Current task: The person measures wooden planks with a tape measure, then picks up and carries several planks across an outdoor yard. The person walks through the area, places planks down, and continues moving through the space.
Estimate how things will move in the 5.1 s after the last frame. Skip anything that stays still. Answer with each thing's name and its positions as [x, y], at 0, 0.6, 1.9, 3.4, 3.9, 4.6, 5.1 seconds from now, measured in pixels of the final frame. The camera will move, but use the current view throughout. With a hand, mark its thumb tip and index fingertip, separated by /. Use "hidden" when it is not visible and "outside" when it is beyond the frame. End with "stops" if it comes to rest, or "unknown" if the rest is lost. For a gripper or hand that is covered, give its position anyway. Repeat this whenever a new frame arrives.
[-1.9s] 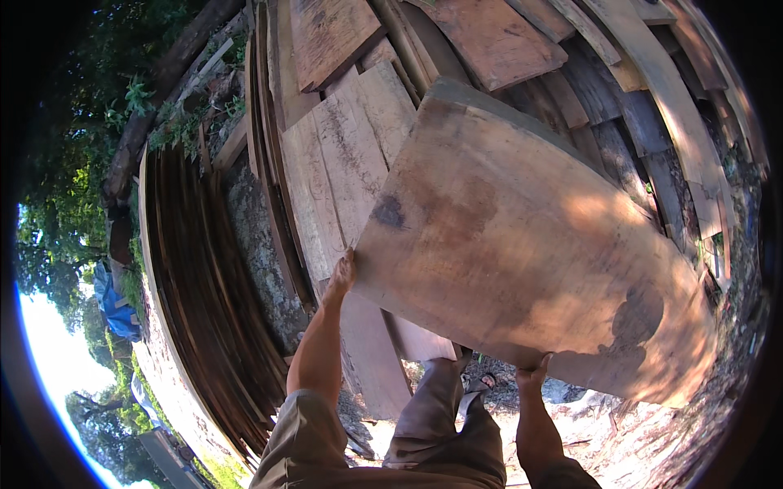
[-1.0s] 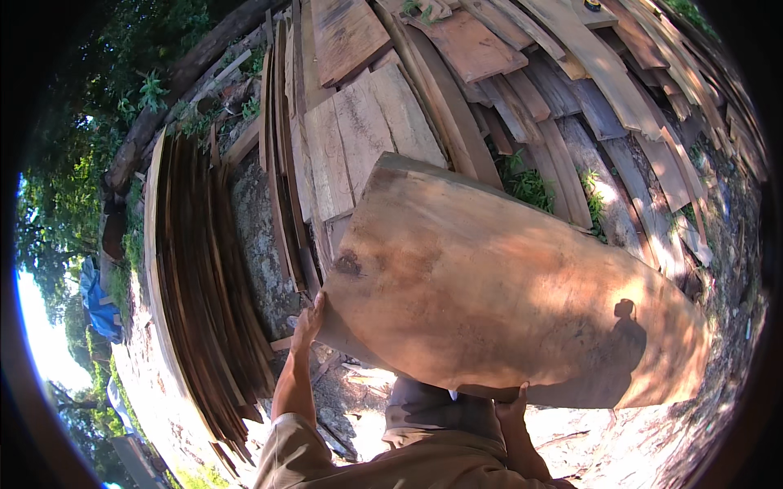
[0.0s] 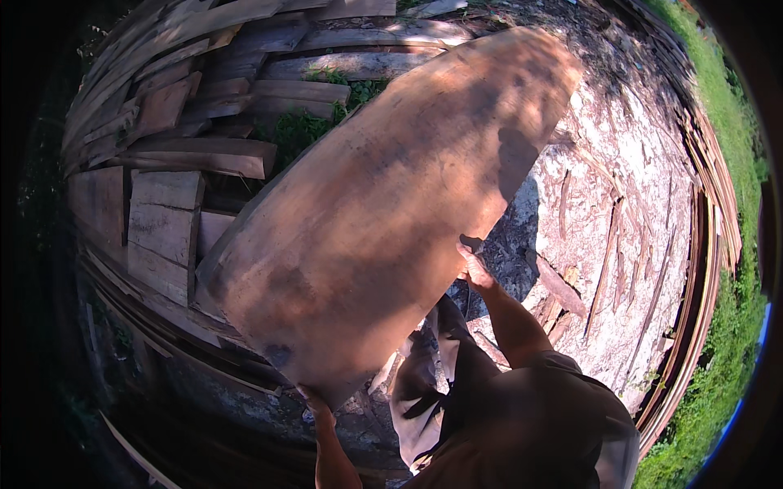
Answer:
wide reddish-brown wooden slab: [398, 202] [430, 175] [519, 62] stops
left hand: [297, 387]/[305, 379] [318, 356]/[327, 348] [584, 293]/[562, 305] [634, 125]/[633, 139] [624, 60]/[620, 68] [615, 42]/[612, 48] outside/[586, 1]
right hand: [459, 247]/[457, 253] [550, 382]/[561, 385] [596, 379]/[588, 381] [684, 158]/[683, 163] [670, 106]/[670, 108] [641, 38]/[639, 41] [611, 3]/[610, 6]

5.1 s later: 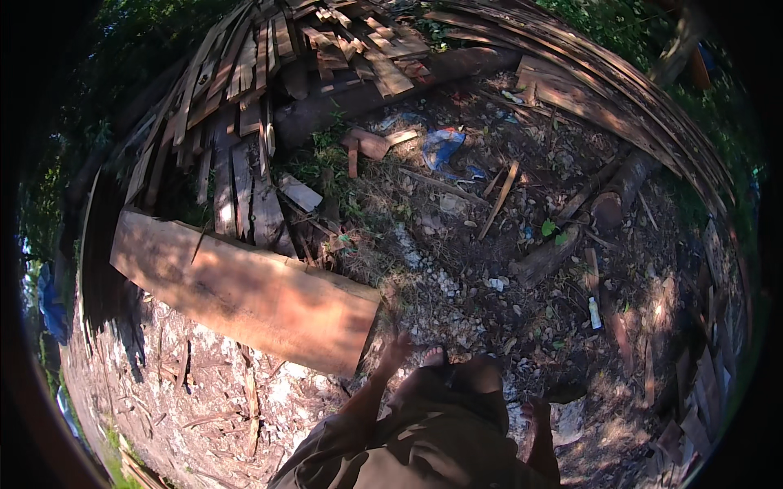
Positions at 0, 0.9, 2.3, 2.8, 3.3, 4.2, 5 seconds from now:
left hand: [402, 338]/[408, 346] [438, 268]/[437, 274] [400, 222]/[409, 235] [406, 206]/[413, 220] [426, 185]/[427, 200] [466, 246]/[461, 253] [471, 257]/[462, 258]
right hand: [530, 399]/[529, 399] [566, 246]/[564, 252] [520, 185]/[520, 187] [525, 189]/[527, 193] [544, 226]/[544, 232] [532, 219]/[536, 224] [486, 236]/[488, 241]

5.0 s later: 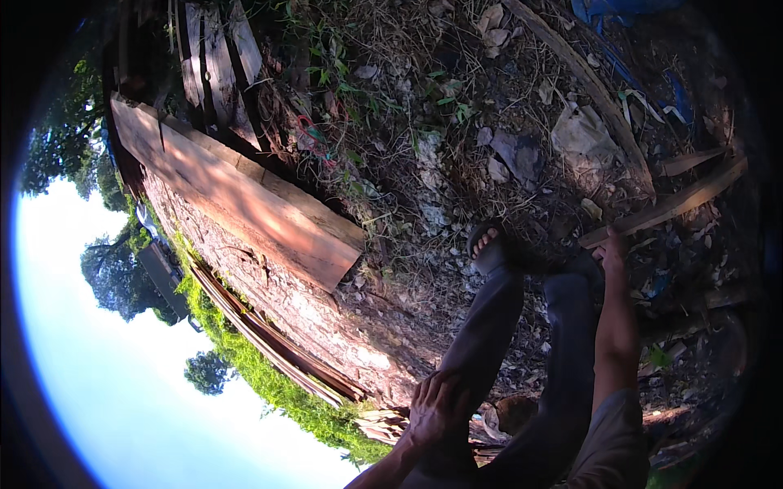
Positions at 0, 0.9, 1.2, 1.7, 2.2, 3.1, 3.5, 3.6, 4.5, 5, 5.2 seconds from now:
short narrow wooden stick: [670, 205] [689, 255] [615, 235] [441, 220] [357, 267] [310, 293] [331, 298] [334, 299] [286, 260] [263, 250] [257, 237]
left hand: [466, 394]/[458, 377] [412, 429]/[413, 418] [402, 438]/[413, 430] [406, 428]/[421, 424] [409, 429]/[422, 421] [345, 405]/[353, 402] [320, 394]/[323, 393] [310, 390]/[313, 390] [245, 332]/[250, 332] [218, 308]/[222, 308] [220, 306]/[224, 307]
right hand: [609, 223]/[606, 227] [672, 362]/[673, 356] [614, 408]/[621, 401] [380, 435]/[398, 427] [290, 396]/[290, 393] [278, 371]/[277, 368] [288, 374]/[291, 369] [290, 371]/[294, 367] [241, 322]/[245, 322] [213, 305]/[216, 303] [206, 290]/[209, 290]

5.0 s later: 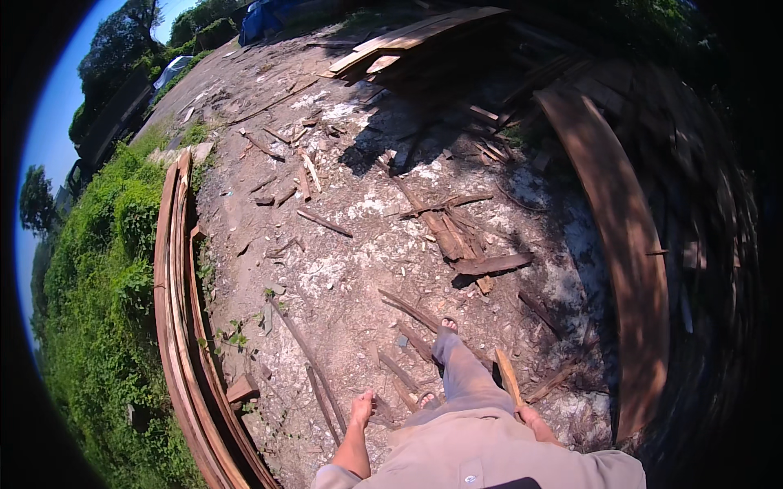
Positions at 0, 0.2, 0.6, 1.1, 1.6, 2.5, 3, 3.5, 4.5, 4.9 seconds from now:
short narrow wooden stick: [510, 383] [507, 364] [544, 270] [502, 248] [502, 248] hidden hidden hidden hidden hidden
left hand: [370, 392]/[374, 398] [376, 392]/[379, 400] [350, 281]/[354, 289] [359, 283]/[361, 295] [301, 188]/[307, 195] [284, 159]/[289, 163] [257, 128]/[259, 131] [271, 113]/[270, 120] [281, 70]/[282, 73] [287, 67]/[288, 70]
right hand: [511, 408]/[513, 410] [506, 373]/[506, 377] [528, 242]/[527, 249] [468, 215]/[483, 218] [397, 144]/[407, 143] [322, 102]/[328, 105] [316, 99]/[321, 102] [314, 74]/[316, 76] [317, 60]/[317, 63] [324, 43]/[326, 45]

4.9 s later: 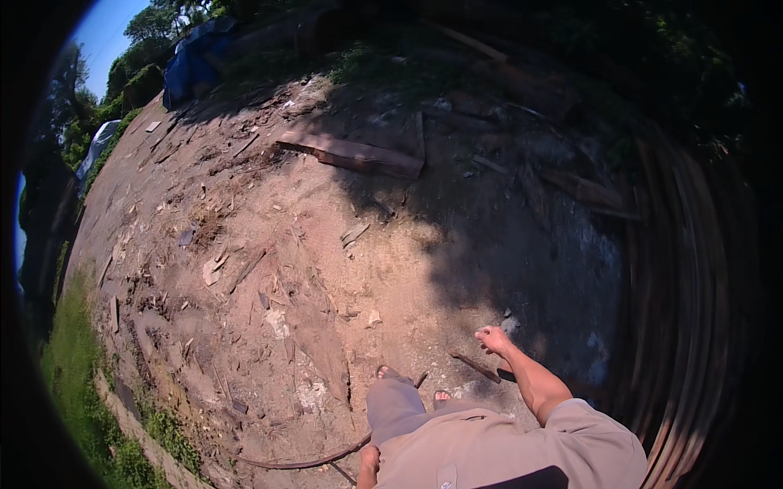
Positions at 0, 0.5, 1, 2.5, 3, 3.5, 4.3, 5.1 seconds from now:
left hand: [371, 437]/[376, 441] [302, 325]/[310, 332] [286, 266]/[292, 274] [233, 153]/[232, 157] [217, 128]/[218, 129] [230, 113]/[229, 115] [252, 82]/[252, 85] [261, 73]/[262, 74]
right hand: [476, 336]/[478, 338] [421, 297]/[423, 303] [351, 195]/[354, 199] [274, 105]/[276, 107] [263, 97]/[264, 100] [274, 87]/[275, 89] [284, 71]/[284, 72] [294, 31]/[296, 33]

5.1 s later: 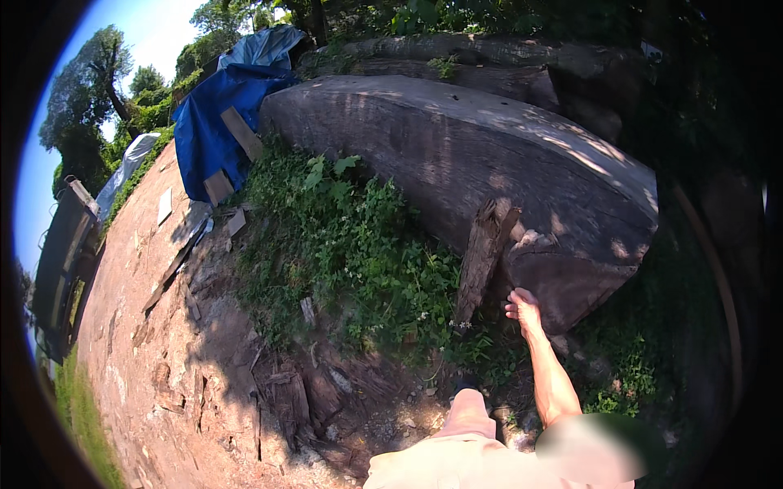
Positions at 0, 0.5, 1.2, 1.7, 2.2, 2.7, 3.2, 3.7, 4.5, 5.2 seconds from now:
rough weathered chunk of wood: [482, 260] [482, 260] [480, 261] [481, 266] [468, 284] [455, 309] [465, 314] [475, 308] [448, 305] [406, 346]
left hand: [366, 475]/[369, 479] [370, 402]/[371, 407] [382, 426]/[385, 432] [393, 437]/[398, 443] [400, 436]/[404, 441] [308, 296]/[292, 283] [394, 195]/[395, 182] [417, 214]/[409, 192] [413, 478]/[415, 479] outside
right hand: [513, 294]/[515, 291] [503, 213]/[516, 207] [489, 215]/[500, 206] [476, 220]/[478, 217] [471, 250]/[470, 247] [456, 288]/[455, 283] [478, 304]/[480, 298] [492, 299]/[492, 295] [446, 273]/[446, 269] [392, 311]/[394, 296]

